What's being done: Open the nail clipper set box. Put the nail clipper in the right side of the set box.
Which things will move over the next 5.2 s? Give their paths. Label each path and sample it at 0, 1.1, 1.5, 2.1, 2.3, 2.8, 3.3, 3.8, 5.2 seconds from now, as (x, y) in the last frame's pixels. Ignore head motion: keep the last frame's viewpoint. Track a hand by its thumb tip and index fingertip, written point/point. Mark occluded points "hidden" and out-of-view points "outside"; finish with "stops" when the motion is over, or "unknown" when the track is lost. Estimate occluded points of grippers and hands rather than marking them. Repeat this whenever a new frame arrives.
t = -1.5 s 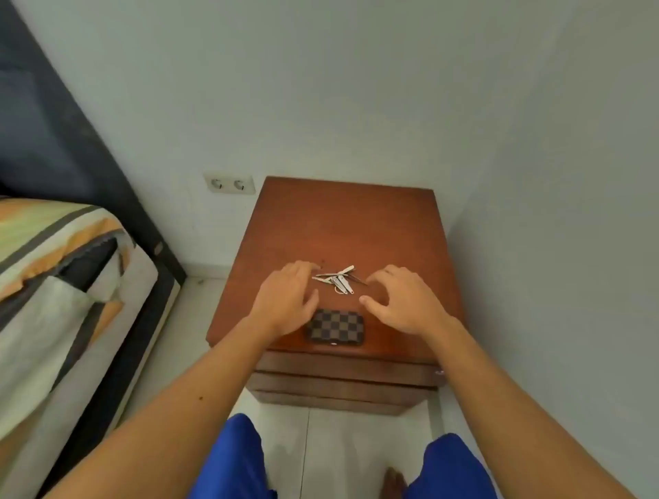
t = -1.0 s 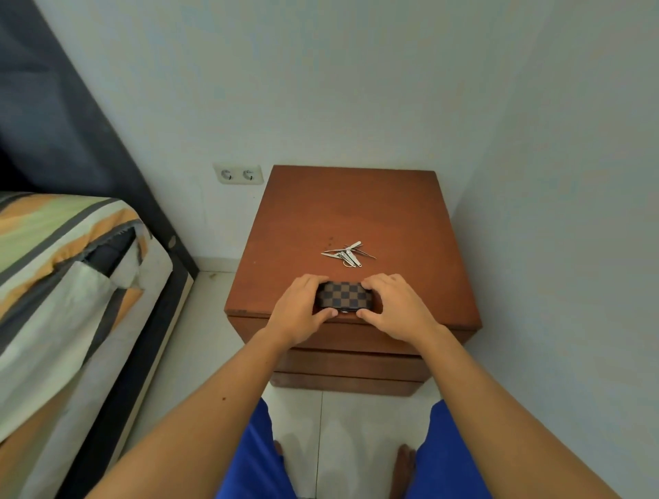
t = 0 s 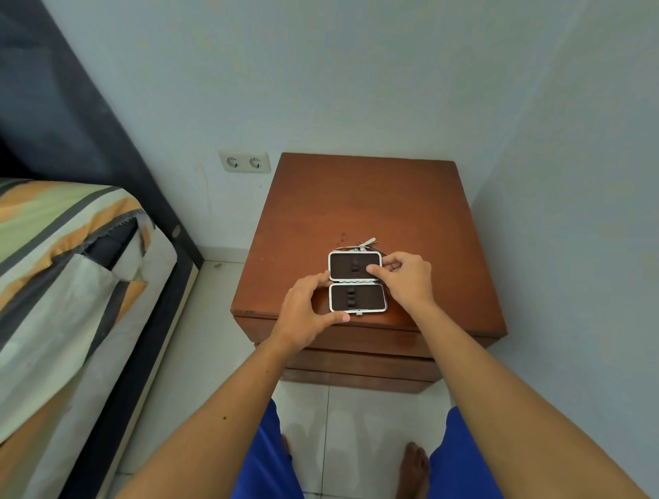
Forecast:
checkered manicure set case: (356, 282) (357, 295) (361, 306) stops
larger silver nail clipper: (361, 256) (361, 256) (361, 256) (361, 256) (361, 256) (363, 253) (365, 256) (367, 306) (369, 314)
left hand: (347, 318)/(329, 276) (330, 286)/(322, 282) (333, 327)/(322, 329) (326, 314)/(311, 318) (327, 291)/(325, 276) (334, 287)/(334, 267) (334, 289)/(335, 273) (333, 290)/(336, 272) (331, 292)/(330, 275)
right hand: (367, 268)/(378, 266) (393, 292)/(390, 298) (375, 282)/(374, 282) (380, 276)/(381, 270) (374, 259)/(366, 248) (361, 257)/(349, 243) (362, 259)/(366, 249) (365, 302)/(366, 292) (372, 263)/(371, 250)

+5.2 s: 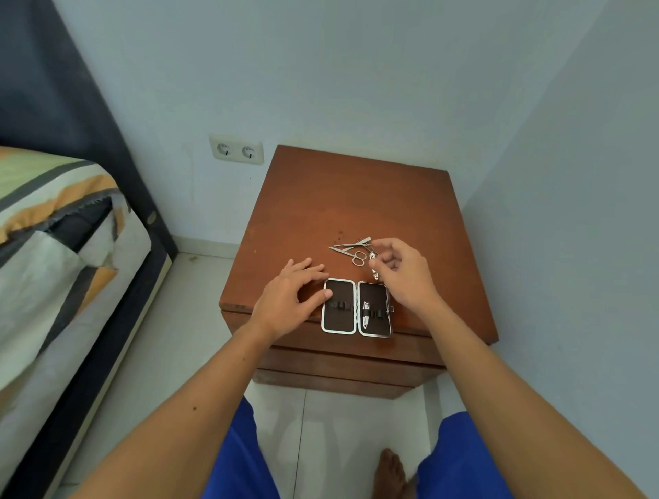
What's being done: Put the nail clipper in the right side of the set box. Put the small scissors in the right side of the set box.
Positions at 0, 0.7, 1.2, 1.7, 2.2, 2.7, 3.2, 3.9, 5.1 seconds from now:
smaller silver nail clipper: (374, 266) (380, 302) (381, 312) (382, 317) stops
small silver scissors: (351, 255) (351, 255) (351, 255) (351, 255) (351, 255) (351, 255) (371, 249) (384, 289) (375, 299)
left hand: (329, 290)/(328, 272) (348, 334)/(334, 275) stops
right hand: (371, 263)/(371, 250) (384, 299)/(381, 287) (382, 307)/(378, 299) (380, 330)/(379, 305) (377, 276)/(375, 272) (353, 261)/(357, 253) (386, 250)/(379, 255) (382, 273)/(382, 267) (368, 296)/(367, 276)

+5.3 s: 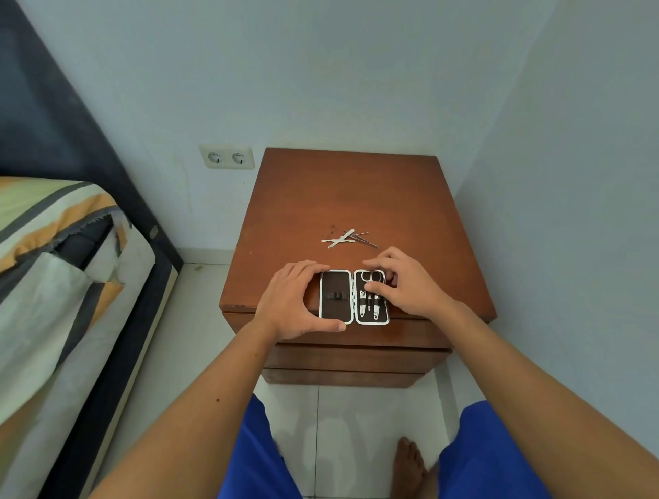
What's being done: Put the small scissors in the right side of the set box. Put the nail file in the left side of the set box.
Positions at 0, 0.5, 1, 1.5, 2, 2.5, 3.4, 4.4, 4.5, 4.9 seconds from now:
slim metal nail file: (366, 242) (366, 242) (366, 242) (366, 242) (362, 240) (378, 235) (342, 274) (341, 282) (340, 286) (338, 289)
right hand: (365, 286)/(362, 266) (365, 312)/(365, 275) (365, 311)/(364, 287) (366, 293)/(366, 277) (368, 242)/(368, 241) (388, 240)/(390, 235) (346, 259)/(354, 253) (342, 268)/(346, 263) (343, 274)/(346, 268) (337, 289)/(339, 269)

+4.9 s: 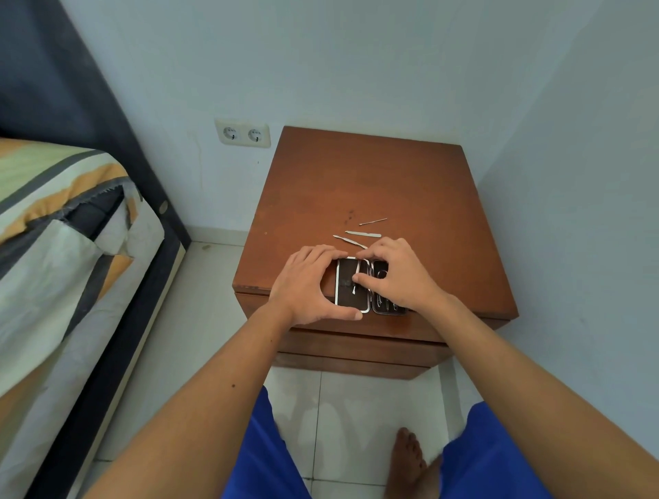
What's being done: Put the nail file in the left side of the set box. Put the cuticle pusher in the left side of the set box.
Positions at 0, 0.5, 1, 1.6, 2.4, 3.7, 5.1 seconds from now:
metal cuticle pusher: (350, 242) (350, 242) (350, 242) (347, 238) (382, 251) (377, 247) (342, 285)
left hand: (361, 313)/(346, 254) (362, 312)/(346, 254) (360, 314)/(346, 253) (347, 315)/(342, 253) stops
right hand: (354, 276)/(357, 256) (351, 292)/(355, 254) (356, 281)/(359, 258) (362, 244)/(361, 247) (384, 248)/(384, 244) (375, 247)/(379, 235) (340, 289)/(341, 264)

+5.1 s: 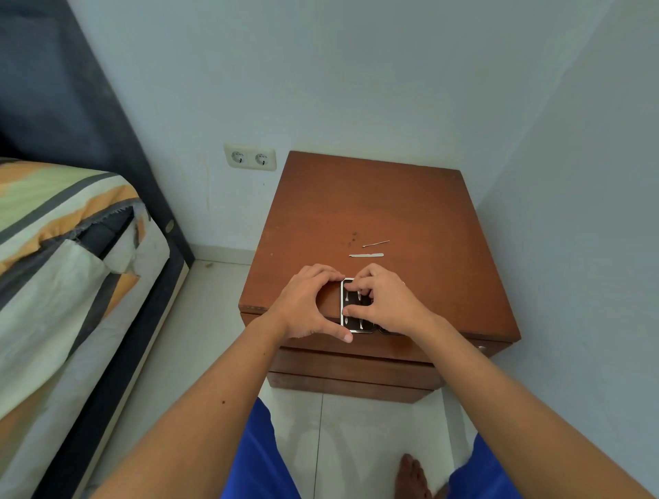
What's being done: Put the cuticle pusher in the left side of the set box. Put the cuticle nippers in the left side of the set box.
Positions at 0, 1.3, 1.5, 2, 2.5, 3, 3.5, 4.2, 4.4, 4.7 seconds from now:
flat metal tweezers: (367, 255) (369, 259) (375, 257) (396, 238) (391, 236) (375, 281) (368, 291) (368, 304) (368, 304) (368, 310)
right hand: (344, 310)/(345, 286) (379, 252)/(376, 257) (380, 259)/(378, 255) (403, 245)/(399, 237) (402, 240)/(400, 238) (374, 275)/(382, 264) (366, 290)/(366, 272) (365, 319)/(365, 288) (365, 321)/(364, 289) (380, 260)/(378, 257)

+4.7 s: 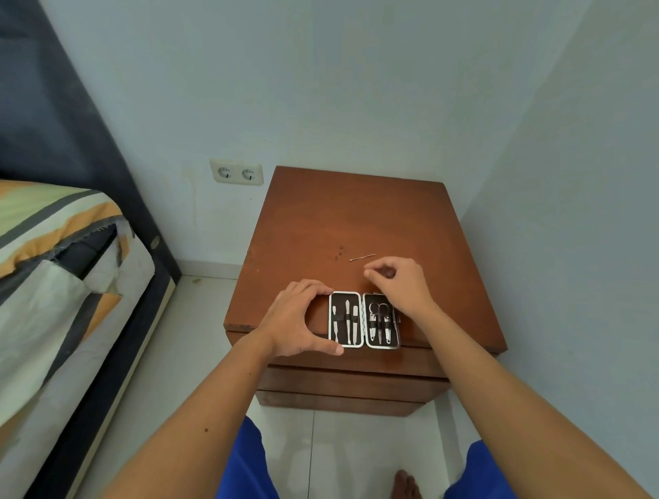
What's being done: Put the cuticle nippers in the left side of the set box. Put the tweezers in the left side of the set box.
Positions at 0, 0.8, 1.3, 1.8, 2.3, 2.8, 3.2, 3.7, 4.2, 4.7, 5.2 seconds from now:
thin metal pick: (361, 257) (362, 260) (354, 298) (344, 293) (338, 296) (342, 298) (342, 302) (340, 304) (341, 306) (342, 316) (345, 320)
right hand: (366, 274)/(365, 271) (371, 258)/(370, 264) (363, 289)/(362, 292) (345, 286)/(343, 272) (339, 292)/(343, 279) (343, 299)/(341, 290) (345, 300)/(340, 292) (341, 303)/(338, 287) (341, 305)/(340, 293) (340, 323)/(340, 306) (345, 332)/(348, 298)

